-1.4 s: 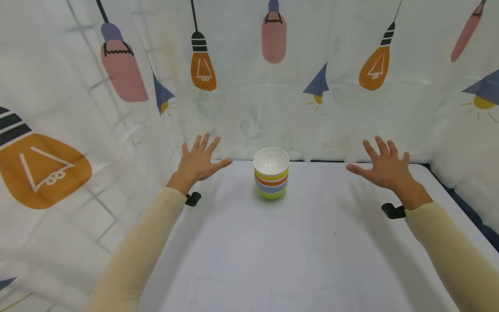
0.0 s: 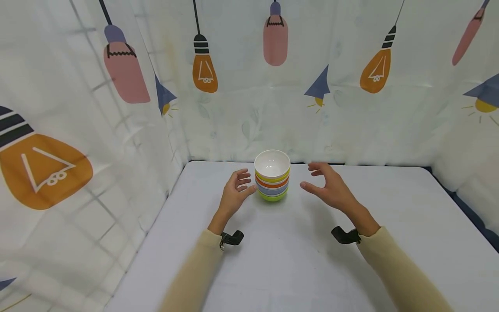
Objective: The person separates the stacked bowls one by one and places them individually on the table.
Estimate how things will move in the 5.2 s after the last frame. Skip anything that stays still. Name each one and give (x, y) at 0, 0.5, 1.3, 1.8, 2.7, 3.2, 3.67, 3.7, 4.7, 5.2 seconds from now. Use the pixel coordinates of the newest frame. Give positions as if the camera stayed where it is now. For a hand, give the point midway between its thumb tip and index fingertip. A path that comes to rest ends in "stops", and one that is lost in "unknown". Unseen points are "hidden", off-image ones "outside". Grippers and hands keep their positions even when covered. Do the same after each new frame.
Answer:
white bowl: (272, 165) (272, 165) (272, 164) (272, 164) (272, 165) (274, 160) (298, 150) (300, 150) (353, 169) (359, 169)
left hand: (245, 178) (254, 184) (260, 187) (262, 187) (262, 190) (262, 191) (261, 191) stops
right hand: (299, 176) (283, 169) (271, 166) (269, 164) (267, 165) (270, 160) (293, 153) (295, 153) (350, 171) (357, 171)

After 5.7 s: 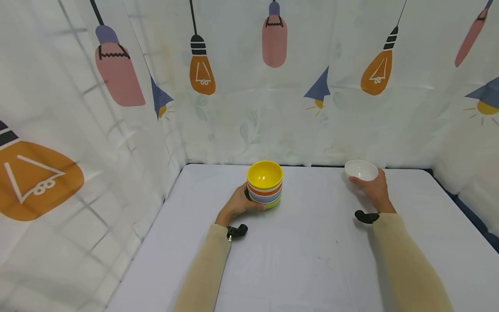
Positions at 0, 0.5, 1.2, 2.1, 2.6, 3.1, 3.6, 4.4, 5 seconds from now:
right hand: (360, 173) (361, 172) (362, 171) (363, 171) (366, 172) (372, 177) (341, 159) (272, 176) (263, 175)

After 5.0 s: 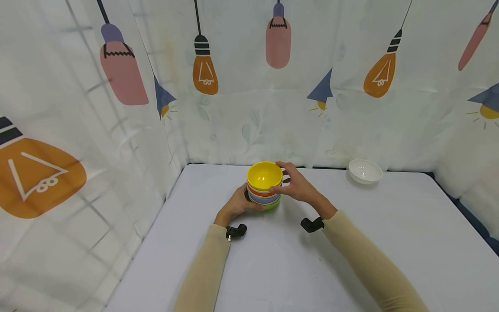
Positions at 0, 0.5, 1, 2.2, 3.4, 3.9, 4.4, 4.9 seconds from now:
yellow bowl: (264, 176) (264, 176) (264, 176) (264, 176) (265, 176) (267, 173) (271, 169) (278, 166)
right hand: (265, 176) (263, 176) (259, 176) (260, 176) (259, 177) (261, 172) (265, 169) (271, 167)

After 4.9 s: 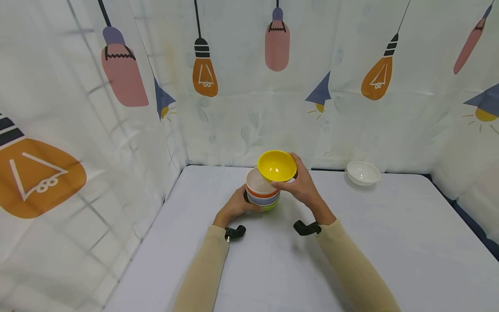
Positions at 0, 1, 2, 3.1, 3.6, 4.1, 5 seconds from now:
yellow bowl: (277, 167) (299, 163) (318, 169) (326, 181) (326, 180) (326, 177) (327, 173)
right hand: (270, 169) (293, 164) (312, 171) (323, 183) (323, 182) (324, 179) unknown

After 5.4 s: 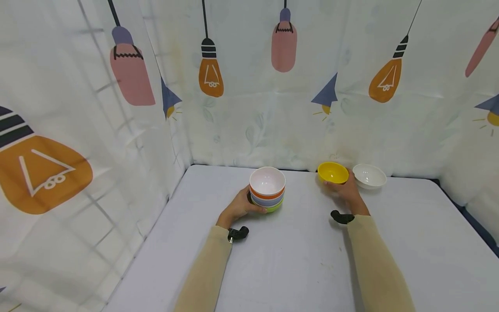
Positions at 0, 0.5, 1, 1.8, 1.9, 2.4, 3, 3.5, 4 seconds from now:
right hand: (331, 175) (330, 176) (330, 176) (331, 176) (332, 177) (334, 177) (337, 174) (336, 162) (303, 162)

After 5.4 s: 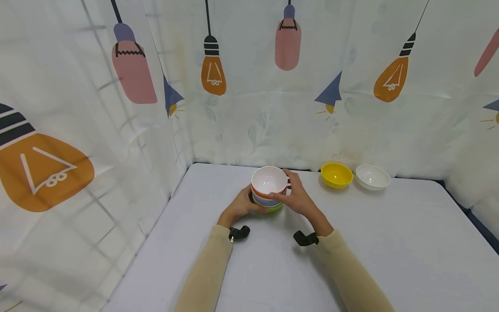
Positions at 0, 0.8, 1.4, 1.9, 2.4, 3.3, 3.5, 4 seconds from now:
white bowl: (269, 181) (269, 181) (268, 181) (269, 180) (271, 178) (276, 174) (279, 172) (285, 169)
right hand: (269, 182) (265, 182) (264, 182) (264, 182) (265, 180) (270, 174) (273, 173) (278, 169)

